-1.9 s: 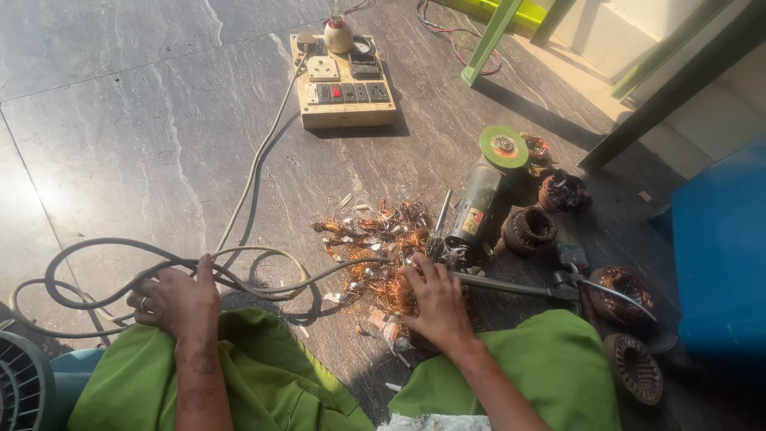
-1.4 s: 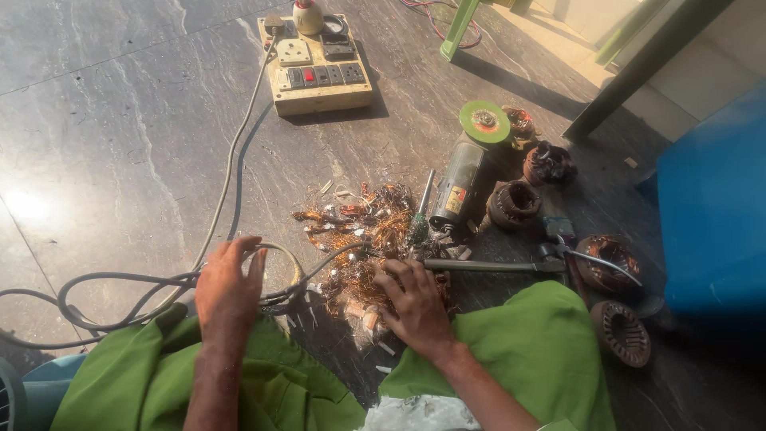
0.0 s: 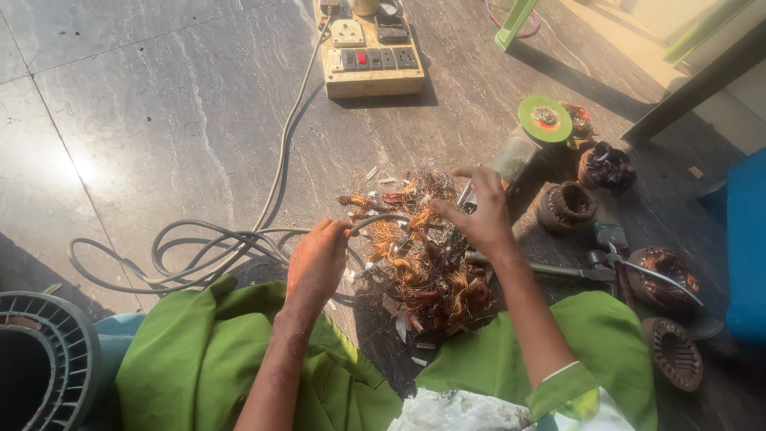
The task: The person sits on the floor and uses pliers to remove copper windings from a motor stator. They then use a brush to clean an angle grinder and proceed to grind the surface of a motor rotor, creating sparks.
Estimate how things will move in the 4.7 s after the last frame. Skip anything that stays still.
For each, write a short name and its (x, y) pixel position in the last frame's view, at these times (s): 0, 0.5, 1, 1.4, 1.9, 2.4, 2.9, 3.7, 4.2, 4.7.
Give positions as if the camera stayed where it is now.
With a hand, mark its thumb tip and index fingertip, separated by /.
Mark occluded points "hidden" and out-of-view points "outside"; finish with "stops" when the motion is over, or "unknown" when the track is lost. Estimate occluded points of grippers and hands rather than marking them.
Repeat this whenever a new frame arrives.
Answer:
grey power cord: (227, 248) (223, 248) (225, 244) (224, 244) (221, 249) (216, 251) (220, 241) (235, 257) (213, 256) (212, 254)
bundle of scrap copper wire: (416, 251) (419, 252) (410, 274) (402, 268) (395, 258) (388, 243) (352, 213) (345, 192) (346, 221) (350, 224)
left hand: (349, 235)/(351, 230) (342, 242)/(345, 240) (332, 231)/(337, 229) (328, 221)/(337, 215) (334, 232)/(340, 226) (343, 233)/(348, 229) (358, 226)/(361, 218) (394, 248)/(392, 229) (367, 238)/(368, 219) (362, 234)/(365, 212)
right hand: (437, 209)/(451, 180) (431, 204)/(437, 188) (455, 297)/(445, 269) (429, 341)/(413, 255) (424, 338)/(395, 271) (417, 291)/(402, 260) (382, 251)/(375, 214) (357, 226)/(340, 163) (364, 235)/(358, 205) (360, 236)/(365, 202)

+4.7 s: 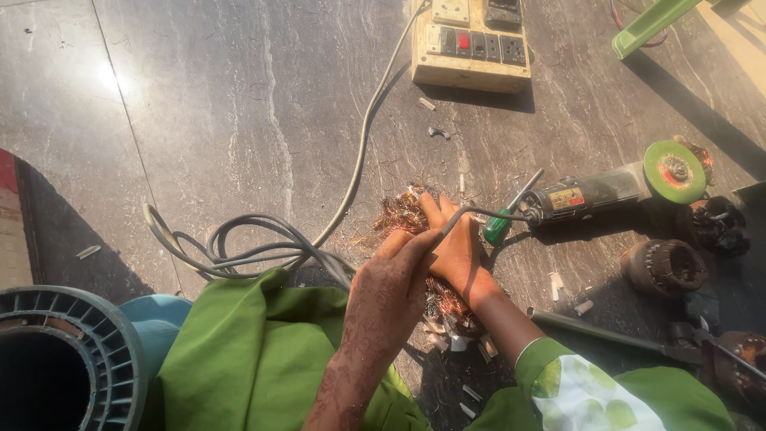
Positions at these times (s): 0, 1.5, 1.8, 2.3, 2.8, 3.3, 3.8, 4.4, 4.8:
grey power cord: (263, 248) (270, 246) (268, 231) (261, 226) (267, 228) (267, 232) (275, 233) (278, 235) (270, 231)
bundle of scrap copper wire: (421, 245) (424, 235) (427, 165) (420, 136) (421, 115) (421, 121) stops
green-handled screwdriver: (503, 220) (503, 220) (503, 220) (503, 220) (503, 220) (487, 187) (466, 200) (456, 318) (495, 333)
left hand: (429, 257)/(438, 232) (408, 230)/(428, 201) (413, 273)/(441, 228) (414, 269)/(437, 229) (409, 265)/(432, 224) (414, 256)/(443, 227) (419, 263)/(462, 229) (400, 232)/(420, 202) (329, 299)/(339, 281)
right hand: (410, 240)/(423, 205) (416, 234)/(426, 183) (412, 172)/(434, 125) (406, 133)/(442, 77) (388, 175)/(442, 113) (498, 191)/(495, 164) (445, 210)/(444, 201) (446, 343)/(433, 328) (474, 324)/(478, 309)

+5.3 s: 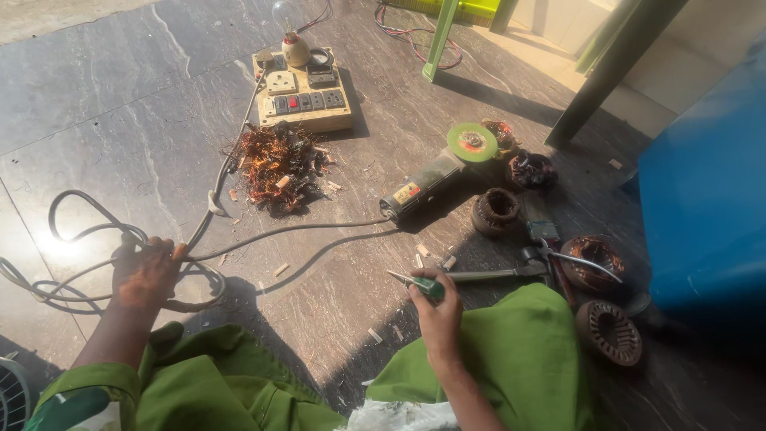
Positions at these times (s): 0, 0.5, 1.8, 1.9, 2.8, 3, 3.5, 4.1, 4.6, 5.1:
grey power cord: (126, 257) (161, 245) stops
green-handled screwdriver: (424, 286) (454, 266) (454, 223) stops
angle grinder with green disc: (429, 180) (429, 180) (419, 179) (412, 183) (378, 262) (376, 266) (378, 263) (379, 263) (320, 246) (191, 260)
red-handled paintbrush: (543, 231) (543, 231) (532, 243) (529, 242) (499, 237) (470, 270) (448, 270) (456, 265) (426, 326) (385, 267)
left hand: (183, 284)/(194, 247) (295, 285)/(286, 268) (384, 228)/(372, 185) (383, 239)/(365, 196) (364, 324)/(329, 282) (367, 321)/(332, 280) (377, 315)/(342, 279) (375, 315)/(350, 281) (337, 294)/(325, 288) (238, 300)/(238, 295)
right hand: (412, 287)/(415, 276) (441, 262)/(443, 252) (514, 253)/(546, 222) (508, 257)/(547, 224) (509, 236)/(497, 220) (463, 301)/(486, 240) (473, 307)/(436, 278) (500, 308)/(479, 260) (465, 325)/(439, 320) (402, 258)/(392, 269)

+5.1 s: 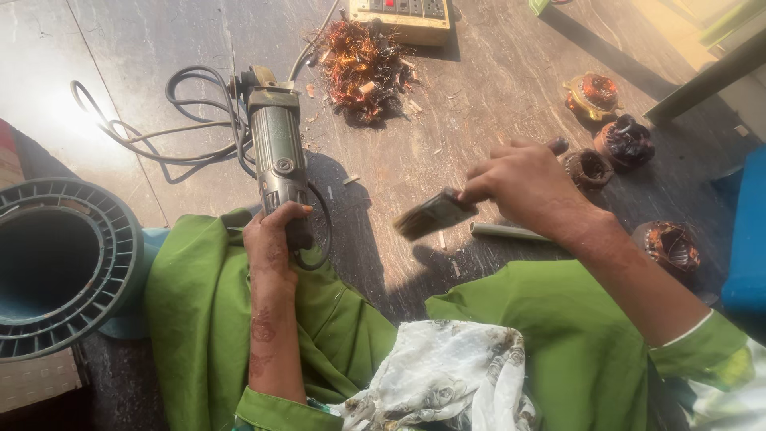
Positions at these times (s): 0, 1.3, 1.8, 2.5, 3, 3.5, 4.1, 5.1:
angle grinder with green disc: (278, 150) (239, 147) (357, 173) (368, 177) (373, 175) (371, 182) (366, 190) (391, 206)
red-handled paintbrush: (450, 207) (401, 231) (471, 233) (514, 194) (533, 210) (562, 244) (500, 118) (498, 128)
left hand: (299, 205)/(295, 201) (280, 198)/(275, 196) (370, 220)/(358, 223) (383, 222)/(359, 225) (401, 212)/(361, 214) (397, 220)/(363, 219) (385, 238)/(350, 230) (398, 265)/(366, 246)
right hand: (470, 202)/(457, 210) (413, 210)/(393, 208) (484, 207)/(473, 209) (547, 175)/(514, 180) (538, 193)/(540, 191) (544, 211)/(550, 217) (523, 120)/(526, 117) (499, 81)/(499, 91)

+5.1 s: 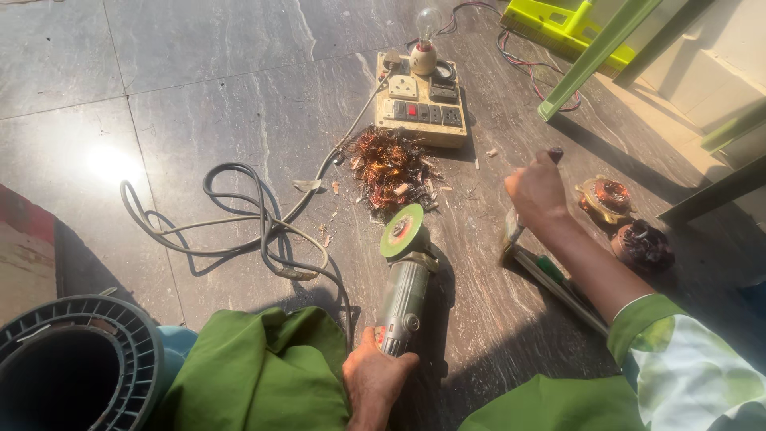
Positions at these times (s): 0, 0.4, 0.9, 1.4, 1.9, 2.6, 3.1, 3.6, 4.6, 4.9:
angle grinder with green disc: (406, 293) (432, 302) (479, 320) (477, 324) (437, 290) (430, 278) (427, 278) (427, 275) (442, 292) (444, 291)
red-handled paintbrush: (515, 224) (437, 180) (433, 258) (414, 240) (501, 257) (483, 360) (495, 348) (472, 340) (489, 280) (509, 301)
left hand: (412, 359)/(379, 334) (409, 368)/(389, 326) (441, 366)/(431, 323) (441, 361)/(431, 319) (434, 350)/(398, 294) (411, 355)/(380, 292) (387, 291)/(354, 277) (390, 285)/(358, 269) (387, 316)/(407, 283) (386, 332)/(396, 286)
right hand: (515, 181)/(515, 189) (447, 137)/(452, 144) (466, 228)/(447, 221) (432, 210)/(429, 208) (536, 313)/(524, 272) (519, 387)/(505, 353) (530, 383)/(521, 344) (496, 399)/(491, 358) (518, 344)/(529, 297) (527, 363)/(525, 318)

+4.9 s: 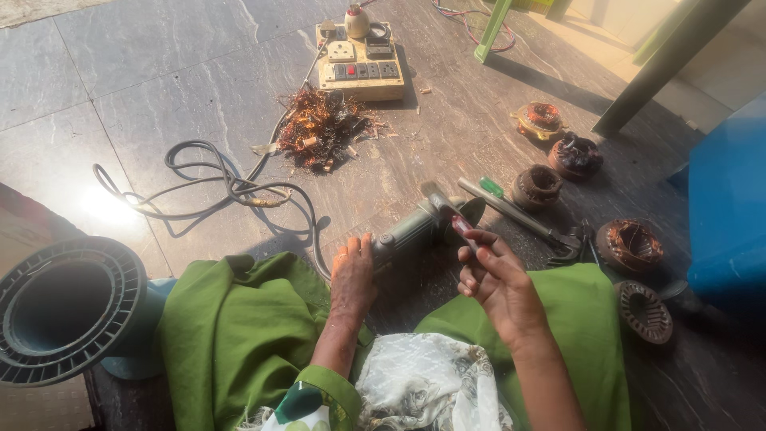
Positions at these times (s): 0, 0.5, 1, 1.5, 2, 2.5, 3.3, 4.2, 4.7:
angle grinder with green disc: (410, 231) (414, 238) (415, 236) (413, 239) (406, 242) (401, 250) (391, 223) (404, 242) (412, 249)
red-handled paintbrush: (452, 215) (493, 189) (467, 242) (457, 264) (451, 251) (435, 232) (491, 231) (495, 219) (504, 232)
left hand: (364, 276)/(367, 233) (394, 285)/(374, 255) (394, 287)/(374, 255) (393, 287)/(373, 254) (394, 286)/(374, 254) (394, 285)/(372, 255) (388, 268)/(369, 256) (398, 281)/(380, 272) (396, 286)/(398, 282)
right hand: (471, 261)/(471, 230) (495, 197)/(499, 194) (484, 201)/(485, 209) (441, 258)/(452, 252) (448, 248)/(450, 227) (434, 218)/(434, 210) (503, 221)/(504, 212) (479, 227)/(488, 204) (513, 226)/(519, 213)

